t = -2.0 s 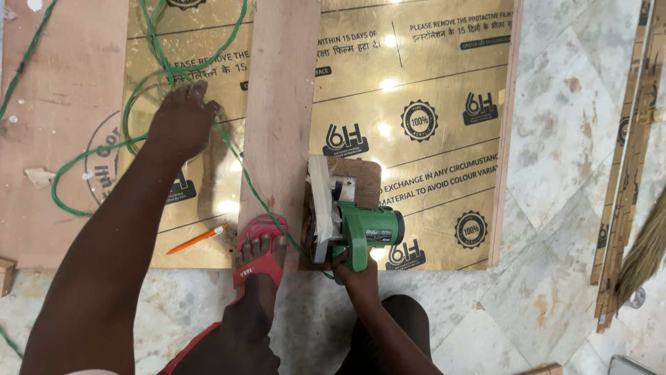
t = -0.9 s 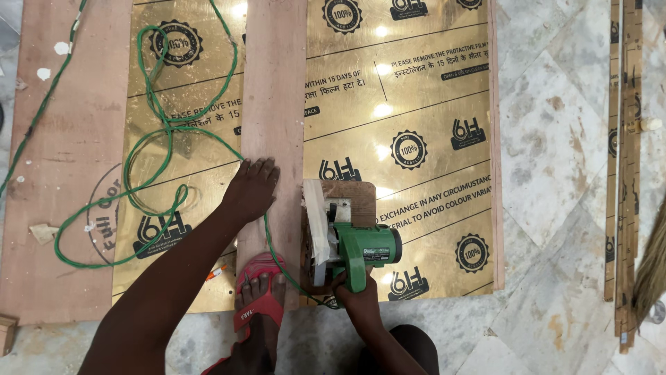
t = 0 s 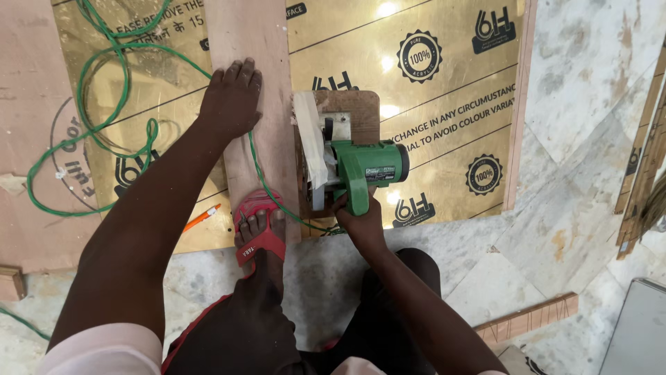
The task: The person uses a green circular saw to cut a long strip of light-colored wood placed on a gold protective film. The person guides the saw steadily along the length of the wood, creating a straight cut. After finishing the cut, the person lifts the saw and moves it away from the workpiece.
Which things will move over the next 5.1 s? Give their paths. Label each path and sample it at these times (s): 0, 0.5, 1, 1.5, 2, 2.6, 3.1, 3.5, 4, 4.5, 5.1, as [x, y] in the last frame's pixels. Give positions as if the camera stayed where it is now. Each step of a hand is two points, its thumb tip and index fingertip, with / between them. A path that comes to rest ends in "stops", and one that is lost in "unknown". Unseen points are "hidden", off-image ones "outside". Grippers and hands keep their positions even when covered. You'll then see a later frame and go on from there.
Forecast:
green circular saw: [347, 156] [346, 151] [347, 144] [345, 141] [345, 136] [345, 130] [344, 125] [344, 119] [345, 112] [345, 103] [343, 97]
left hand: [257, 114]/[256, 70] [256, 115]/[256, 70] [257, 114]/[255, 70] [256, 113]/[256, 71] [256, 110]/[256, 69] [251, 102]/[255, 71] [251, 98]/[255, 70] [255, 104]/[255, 69] [255, 104]/[256, 68] [256, 102]/[255, 68] [257, 99]/[255, 70]
right hand: [339, 210]/[341, 204] [340, 206]/[341, 198] [339, 201]/[339, 196] [339, 195]/[340, 187] [338, 190]/[337, 182] [338, 184]/[337, 175] [338, 178]/[337, 168] [338, 171]/[338, 161] [338, 165]/[337, 154] [337, 158]/[338, 147] [336, 149]/[338, 139]

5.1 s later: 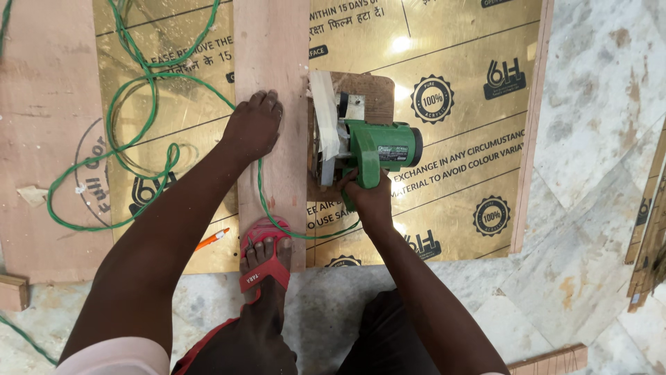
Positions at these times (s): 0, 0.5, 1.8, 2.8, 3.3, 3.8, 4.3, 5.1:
green circular saw: [358, 139] [358, 133] [360, 112] [357, 104] [359, 93] [360, 84] [361, 73] [360, 65]
left hand: [275, 132]/[276, 105] [275, 129]/[276, 108] [288, 67]/outside [289, 64]/outside [290, 62]/outside [288, 62]/outside stops
right hand: [348, 187]/[351, 177] [349, 181]/[350, 172] [351, 167]/[350, 161] [347, 163]/[350, 154] [348, 151]/[350, 142] [347, 142]/[350, 133] [348, 131]/[349, 125] [346, 120]/[349, 114]

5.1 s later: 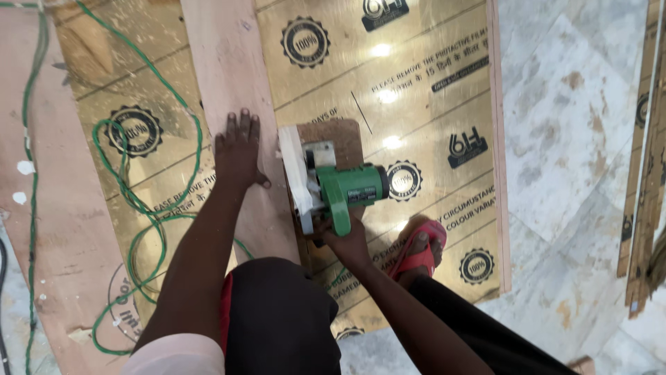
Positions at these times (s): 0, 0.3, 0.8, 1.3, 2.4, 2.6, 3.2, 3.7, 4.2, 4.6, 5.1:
green circular saw: [329, 182] [329, 177] [330, 169] [328, 162] [326, 148] [326, 146] [325, 140] [322, 132] [321, 126] [320, 122] [319, 116]
green power cord: [157, 221] [157, 221] [157, 221] [156, 223] [142, 198] [138, 195] [128, 192] stops
left hand: [267, 187]/[253, 117] [266, 186]/[253, 116] [267, 187]/[249, 121] [286, 257]/[282, 220] [241, 174]/[230, 138] [246, 161]/[229, 101] [243, 151]/[238, 80] [242, 150]/[238, 73] stops
right hand: [325, 233]/[327, 227] [323, 229]/[324, 223] [320, 217]/[322, 215] [322, 212]/[322, 208] [320, 194]/[322, 186] [319, 192]/[321, 185] [320, 189]/[319, 182] [317, 183]/[317, 176] [316, 177]/[317, 169] [316, 172]/[315, 166] [315, 167]/[314, 162]

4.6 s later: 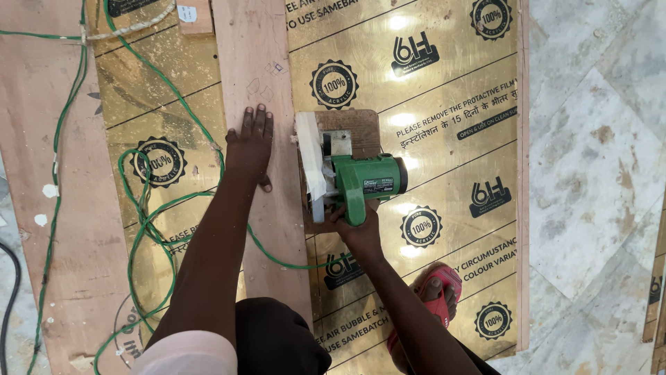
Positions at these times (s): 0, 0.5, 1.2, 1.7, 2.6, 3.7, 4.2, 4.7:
green circular saw: [347, 172] [346, 166] [345, 158] [344, 152] [344, 147] [345, 137] [345, 130] [345, 119]
green power cord: [146, 221] [146, 221] [146, 221] [146, 221] [146, 221] [161, 188] [173, 169] [184, 146]
left hand: [264, 189]/[267, 114] [263, 190]/[267, 113] [264, 188]/[267, 112] [264, 189]/[268, 112] [272, 180]/[269, 112] [235, 161]/[239, 150] [261, 151]/[262, 81] [260, 148]/[265, 72]
right hand: [338, 222]/[338, 216] [337, 217]/[337, 212] [335, 208]/[337, 202] [336, 202]/[337, 195] [337, 195]/[337, 190] [333, 177]/[336, 173] [334, 173]/[335, 168] [333, 169]/[336, 162]

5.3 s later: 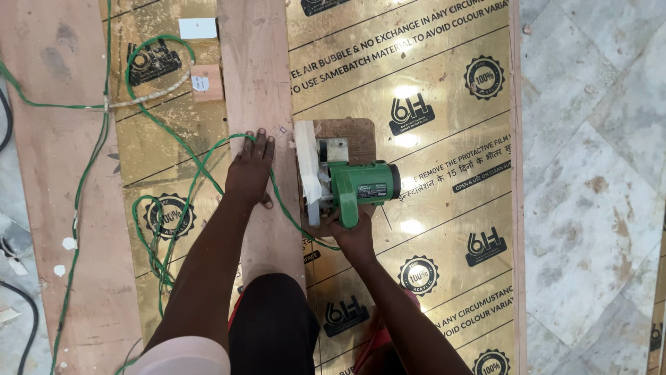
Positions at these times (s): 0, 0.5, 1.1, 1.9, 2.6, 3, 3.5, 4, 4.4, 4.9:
green circular saw: [343, 177] [342, 174] [341, 165] [341, 155] [340, 149] [340, 145] [340, 141] [340, 135] [339, 129] [338, 122]
left hand: [265, 206]/[269, 138] [274, 158]/[265, 134] [280, 87]/[271, 57] [280, 81]/[273, 52] stops
right hand: [331, 224]/[332, 219] [332, 221]/[332, 216] [330, 215]/[334, 209] [332, 208]/[332, 200] [330, 200]/[330, 193] [332, 197]/[331, 189] [332, 191]/[331, 185] [330, 184]/[332, 177] [331, 178]/[331, 171] [326, 165]/[329, 164]

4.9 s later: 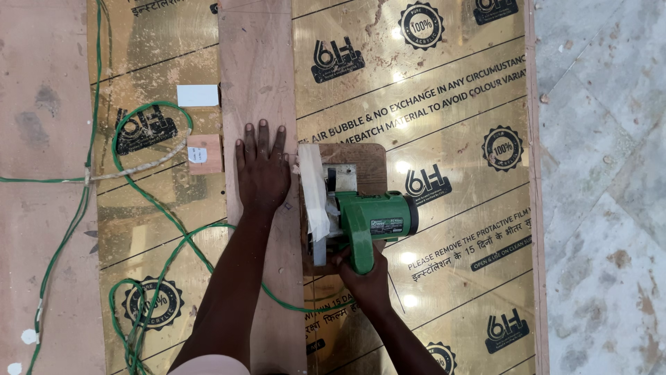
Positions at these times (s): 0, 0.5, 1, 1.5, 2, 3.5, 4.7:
green circular saw: [353, 210] [352, 204] [352, 198] [352, 194] [351, 188] [349, 172] [348, 158]
right hand: [338, 262]/[342, 259] [338, 246]/[342, 252] [338, 240]/[342, 243] [338, 233]/[343, 237] [339, 228]/[344, 233] [338, 209]/[342, 211] [337, 193]/[342, 196]

